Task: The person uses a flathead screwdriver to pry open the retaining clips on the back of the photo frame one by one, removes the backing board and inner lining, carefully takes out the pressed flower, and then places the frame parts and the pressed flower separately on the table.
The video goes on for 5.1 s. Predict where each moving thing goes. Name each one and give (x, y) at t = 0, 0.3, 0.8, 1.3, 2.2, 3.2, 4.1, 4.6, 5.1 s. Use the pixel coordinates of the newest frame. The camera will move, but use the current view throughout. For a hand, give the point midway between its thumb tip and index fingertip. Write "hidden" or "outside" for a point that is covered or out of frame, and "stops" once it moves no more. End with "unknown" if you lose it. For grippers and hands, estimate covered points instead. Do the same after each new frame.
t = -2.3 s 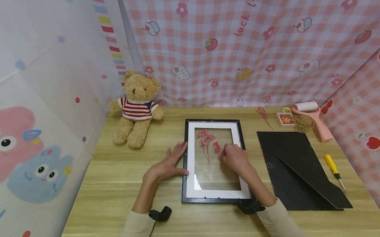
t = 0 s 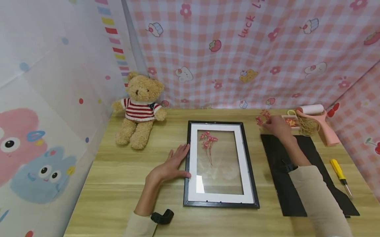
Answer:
large pink pressed flower sprig: (208, 142) (208, 142) (208, 141) (208, 142) (212, 141) hidden (249, 116) stops
left hand: (190, 157) (190, 157) (190, 157) (190, 157) (190, 157) (189, 157) (189, 147) stops
right hand: (258, 128) (224, 146) (211, 156) (215, 158) (224, 152) unknown

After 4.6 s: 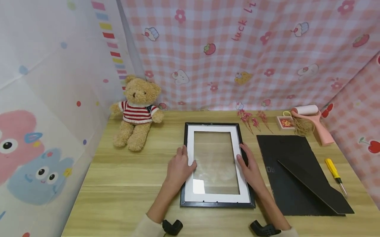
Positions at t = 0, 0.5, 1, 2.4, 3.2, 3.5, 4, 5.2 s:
white rectangular mat board: (216, 162) (215, 162) (215, 161) (269, 167) (285, 173) (283, 175) stops
left hand: (188, 151) (187, 151) (187, 151) (230, 163) (247, 167) (247, 165) (243, 165) (186, 150)
right hand: (234, 149) (236, 151) (239, 156) (291, 161) (305, 168) (303, 169) (299, 167) (235, 152)

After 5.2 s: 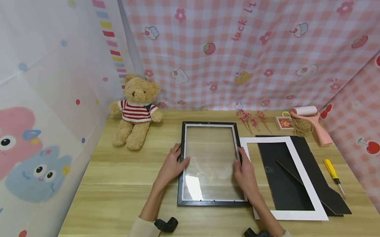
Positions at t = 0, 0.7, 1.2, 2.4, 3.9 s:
clear transparent frame pane: (212, 162) (210, 161) (209, 161) (207, 161) (218, 150)
left hand: (185, 150) (182, 149) (181, 148) (180, 152) (189, 140)
right hand: (234, 152) (232, 154) (231, 154) (227, 154) (246, 151)

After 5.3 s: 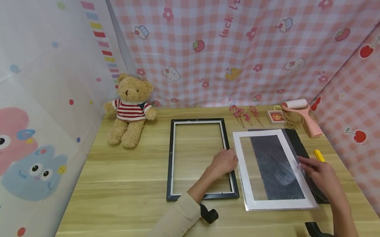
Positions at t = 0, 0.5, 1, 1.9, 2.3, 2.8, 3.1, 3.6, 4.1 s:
clear transparent frame pane: (271, 168) (272, 169) (272, 168) (220, 160) (169, 167) (125, 191) (116, 193) (114, 190) (115, 186)
left hand: (231, 158) (232, 158) (232, 158) (192, 145) (141, 154) (99, 177) (93, 182) (96, 180) (94, 179)
right hand: (294, 159) (292, 161) (291, 162) (246, 152) (197, 162) (155, 193) (144, 197) (143, 183) (148, 180)

